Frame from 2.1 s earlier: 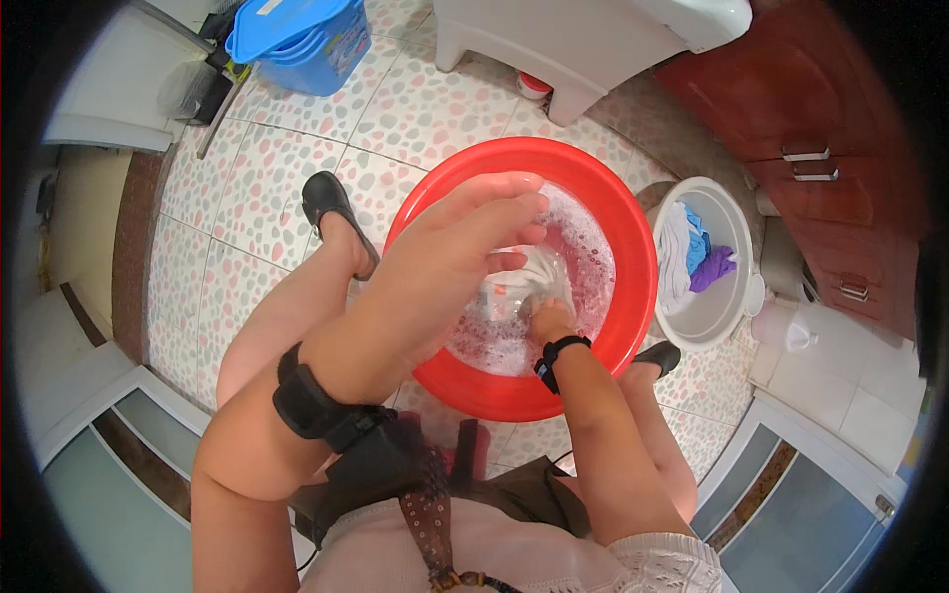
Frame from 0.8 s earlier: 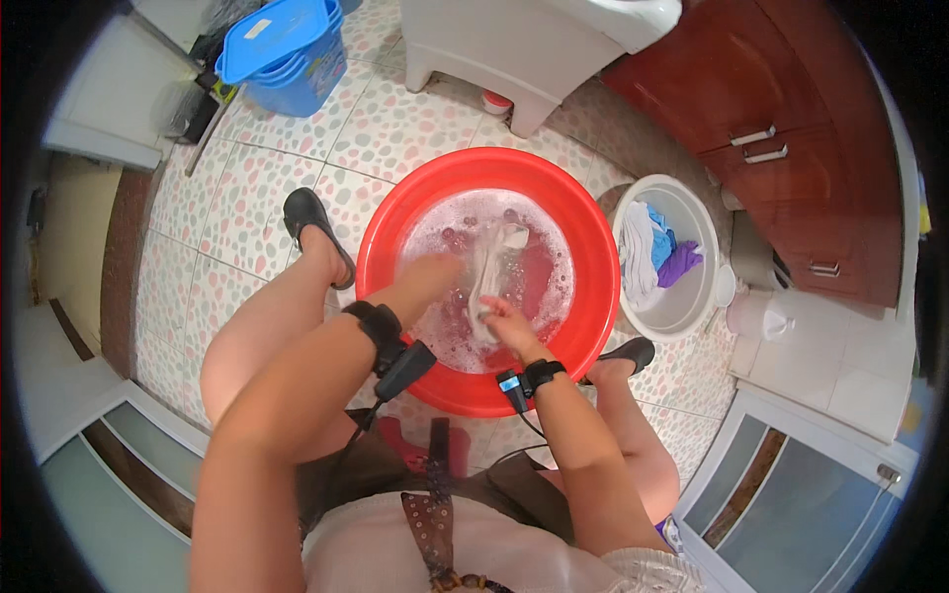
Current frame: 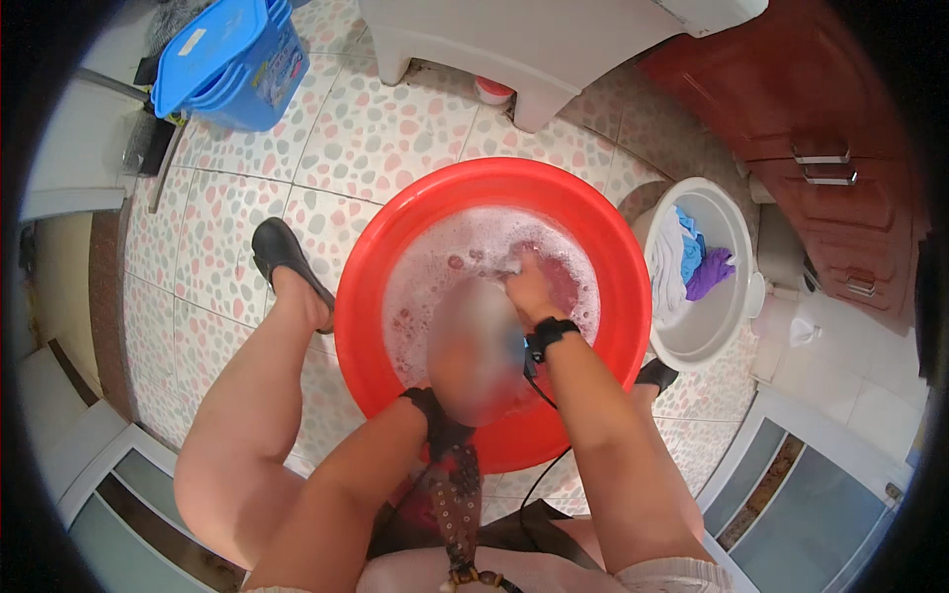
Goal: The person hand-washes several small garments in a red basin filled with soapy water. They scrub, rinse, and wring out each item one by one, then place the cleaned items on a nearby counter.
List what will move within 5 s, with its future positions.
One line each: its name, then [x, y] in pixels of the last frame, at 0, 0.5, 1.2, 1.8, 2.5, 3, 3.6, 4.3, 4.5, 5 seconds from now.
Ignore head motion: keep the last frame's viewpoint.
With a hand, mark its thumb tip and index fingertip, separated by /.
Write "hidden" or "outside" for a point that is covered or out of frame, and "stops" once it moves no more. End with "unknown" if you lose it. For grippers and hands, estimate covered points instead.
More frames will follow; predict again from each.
small off-white garment: [483, 314] [505, 345] [477, 321] [475, 319] [498, 320] [495, 318] [517, 331] [508, 339] [506, 353] [488, 320]
left hand: [473, 331]/[472, 337] [469, 295]/[495, 300] [470, 332]/[490, 343] [477, 351]/[485, 353] [496, 340]/[507, 344] [476, 341]/[485, 347] [507, 345]/[509, 344] [464, 323]/[496, 331] [498, 332]/[515, 340] [504, 326]/[486, 310]
right hand: [507, 273]/[517, 259] [558, 360]/[558, 353] [494, 357]/[504, 338] [521, 340]/[544, 331] [509, 348]/[517, 357] [494, 377]/[496, 339] [500, 352]/[505, 348] [482, 395]/[482, 366] [491, 394]/[494, 387] [523, 352]/[516, 362]

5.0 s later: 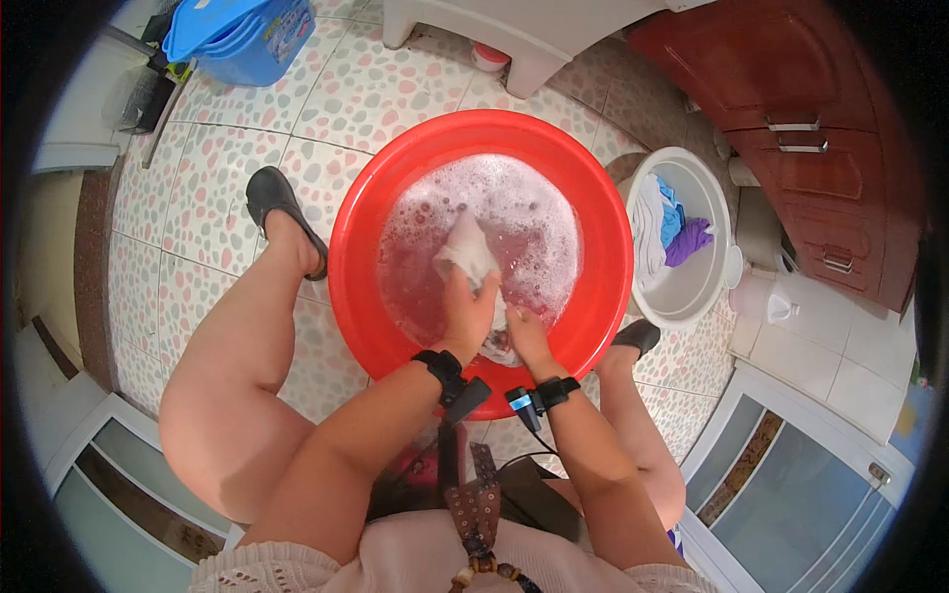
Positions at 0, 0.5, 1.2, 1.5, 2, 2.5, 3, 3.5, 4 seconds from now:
small off-white garment: [474, 270] [459, 258] [467, 277] [479, 285] [456, 299] [472, 280] [478, 268] [471, 246] [540, 264]
left hand: [491, 271]/[473, 259] [451, 265]/[468, 282] [485, 308]/[485, 294] [473, 271]/[468, 268] [447, 269]/[463, 278] [465, 262]/[484, 269] [422, 240]/[428, 243] [421, 265]/[432, 269] [438, 276]/[441, 273]
right hand: [507, 303]/[500, 315] [473, 285]/[492, 240] [472, 279]/[475, 285] [500, 264]/[520, 251] [456, 317]/[445, 278] [466, 287]/[480, 294] [509, 284]/[546, 269] [462, 269]/[461, 253] [558, 315]/[576, 263]

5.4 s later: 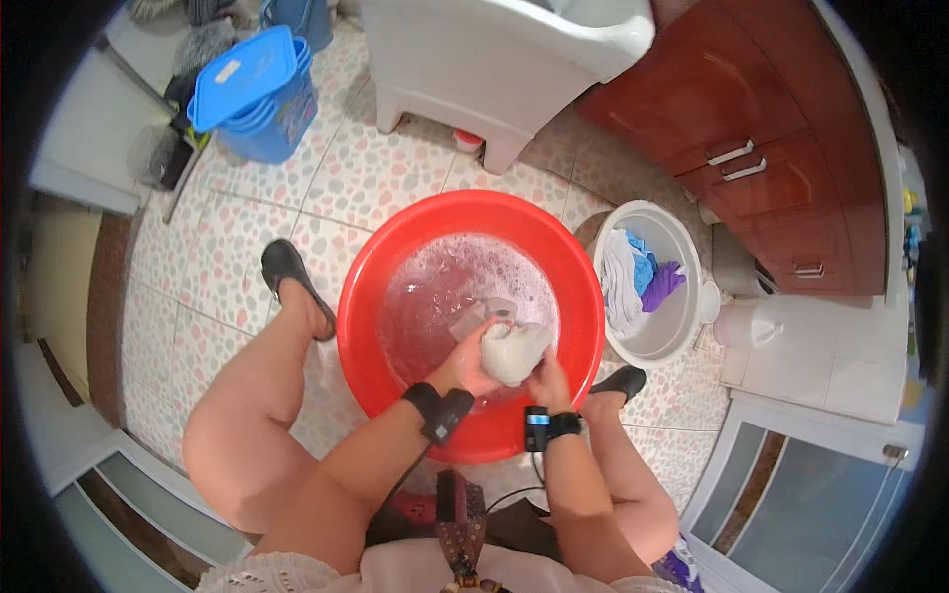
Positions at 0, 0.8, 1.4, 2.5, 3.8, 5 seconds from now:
small off-white garment: [510, 350] [470, 338] [491, 328] [521, 347] [508, 341] hidden
left hand: [494, 318]/[515, 322] [485, 363]/[482, 316] [481, 314]/[518, 315] [535, 384]/[533, 357] [460, 260]/[470, 252] [490, 300]/[506, 309]
right hand: [541, 339]/[530, 331] [461, 328]/[463, 319] [538, 284]/[505, 279] [514, 308]/[513, 311] [573, 416]/[591, 355] unknown

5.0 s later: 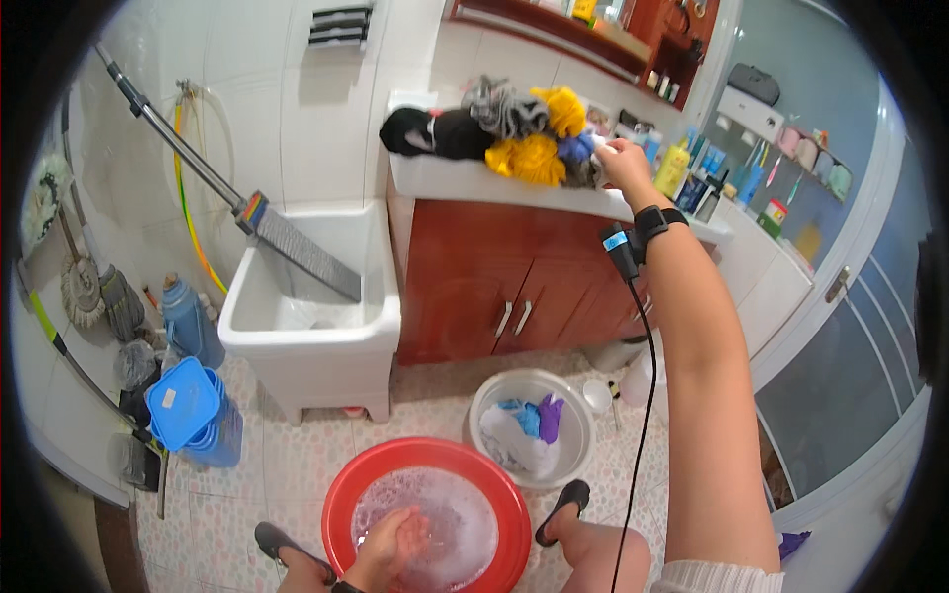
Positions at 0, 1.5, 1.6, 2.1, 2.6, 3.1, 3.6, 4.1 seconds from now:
white and blue garment: [517, 434] [545, 404] [550, 401] [530, 447] [428, 520] [422, 518] [429, 543] [424, 548]
left hand: [401, 510]/[415, 510] [399, 504]/[414, 504] [400, 504]/[414, 504] [389, 499]/[401, 498] [390, 497]/[390, 499] [412, 561]/[405, 522] [409, 578]/[409, 559] [406, 558]/[406, 554]
right hand: [601, 139]/[613, 138] [592, 366]/[584, 366] [604, 356]/[595, 356] [703, 324]/[677, 317] [485, 514]/[484, 512] [456, 563]/[427, 532] [467, 567]/[442, 553] [449, 539]/[444, 536]

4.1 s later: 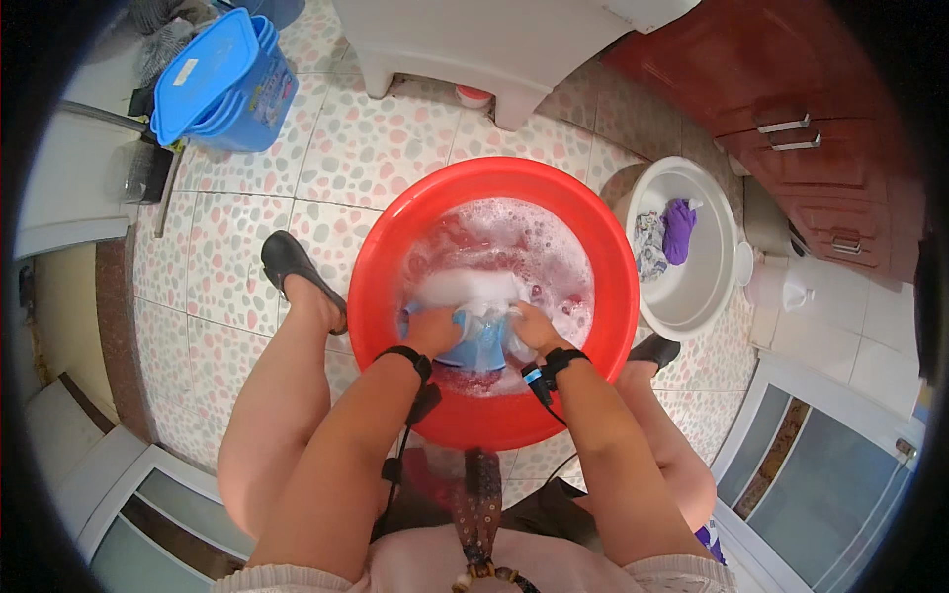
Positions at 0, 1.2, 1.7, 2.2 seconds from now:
white and blue garment: [476, 314] [492, 315] [511, 320] [638, 334]
left hand: [450, 324]/[451, 315] [444, 341]/[447, 330] [453, 297]/[464, 291] [558, 272]/[590, 271]
right hand: [511, 316]/[505, 309] [488, 379]/[488, 359] [558, 323]/[563, 316] [730, 365]/[749, 359]

